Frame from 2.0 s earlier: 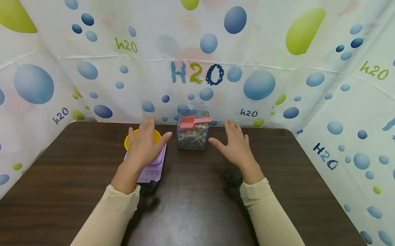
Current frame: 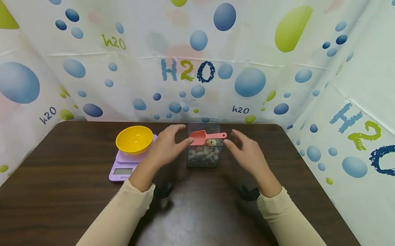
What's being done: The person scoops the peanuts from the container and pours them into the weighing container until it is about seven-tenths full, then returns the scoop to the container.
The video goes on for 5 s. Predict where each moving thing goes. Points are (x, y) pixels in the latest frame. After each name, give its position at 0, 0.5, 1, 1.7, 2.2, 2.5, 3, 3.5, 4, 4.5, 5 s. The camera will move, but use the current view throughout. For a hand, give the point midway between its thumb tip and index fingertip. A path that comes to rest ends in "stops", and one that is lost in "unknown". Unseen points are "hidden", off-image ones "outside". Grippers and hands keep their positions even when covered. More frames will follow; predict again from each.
pink plastic scoop: (203, 137) (202, 137) (203, 136) (215, 136) (209, 137) (207, 136) (203, 138) (203, 137) (202, 137) (201, 135) (204, 135)
right hand: (222, 136) (203, 137) (205, 139) (215, 134) (208, 137) (206, 136) (204, 139) (202, 140) (202, 138) (200, 136) (205, 134)

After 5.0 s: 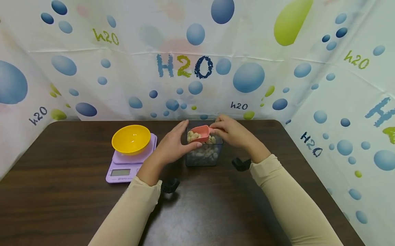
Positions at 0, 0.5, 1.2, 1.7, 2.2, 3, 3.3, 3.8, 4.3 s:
pink plastic scoop: (203, 133) (206, 132) (211, 129) (210, 125) (195, 118) (155, 124) (148, 127) (144, 128) (150, 127)
scoopful of peanuts: (194, 136) (196, 133) (199, 130) (199, 125) (182, 117) (143, 124) (136, 127) (134, 129) (141, 130)
right hand: (205, 132) (209, 132) (214, 130) (214, 127) (199, 121) (159, 125) (151, 128) (147, 129) (151, 127)

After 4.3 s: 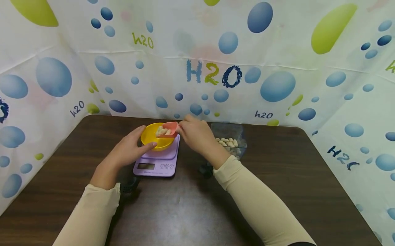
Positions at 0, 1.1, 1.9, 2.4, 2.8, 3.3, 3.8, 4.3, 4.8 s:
pink plastic scoop: (172, 129) (171, 133) (221, 126) (237, 137) (237, 144) (231, 148) (224, 149) (220, 147) (223, 144)
scoopful of peanuts: (163, 131) (156, 146) stops
right hand: (172, 129) (173, 133) (225, 129) (241, 139) (240, 144) (231, 148) (223, 150) (219, 148) (223, 144)

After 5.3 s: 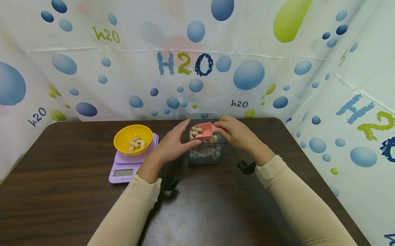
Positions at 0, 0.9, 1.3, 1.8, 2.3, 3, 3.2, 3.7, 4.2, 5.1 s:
pink plastic scoop: (207, 131) (212, 127) (211, 122) (187, 117) (158, 121) (147, 128) (147, 129) (146, 131) (147, 129) (174, 121)
scoopful of peanuts: (196, 132) (201, 128) (200, 123) (174, 117) (144, 122) (135, 130) (135, 131) (135, 136) (131, 141) hidden
right hand: (209, 130) (215, 127) (214, 123) (190, 118) (160, 122) (149, 129) (149, 129) (145, 130) (148, 127) (177, 122)

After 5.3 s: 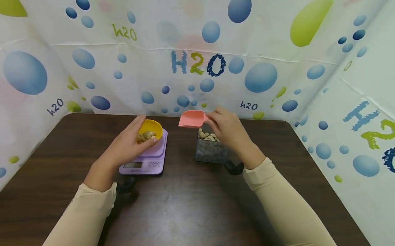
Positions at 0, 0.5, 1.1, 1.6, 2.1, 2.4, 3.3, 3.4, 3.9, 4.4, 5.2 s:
pink plastic scoop: (196, 119) (222, 120) (227, 127) (226, 132) (222, 132) (222, 133) (213, 137) (212, 136) (214, 137) (211, 136) (211, 135)
left hand: (147, 127) (183, 127) (198, 127) stops
right hand: (199, 120) (225, 121) (229, 129) (229, 134) (221, 133) (222, 132) (213, 139) (214, 138) (215, 139) (212, 138) (210, 136)

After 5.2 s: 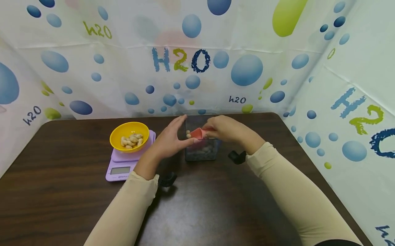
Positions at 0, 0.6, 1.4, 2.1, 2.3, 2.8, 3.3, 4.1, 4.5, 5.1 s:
pink plastic scoop: (199, 133) (203, 130) (209, 126) (211, 122) (208, 119) (182, 117) (159, 118) (146, 125) (142, 127) (142, 126)
scoopful of peanuts: hidden (194, 132) (199, 126) (199, 122) (196, 120) (169, 117) (145, 120) (134, 127) (134, 131) (129, 139)
right hand: (198, 135) (205, 132) (213, 127) (214, 123) (211, 121) (186, 117) (162, 120) (148, 127) (143, 129) (144, 126)

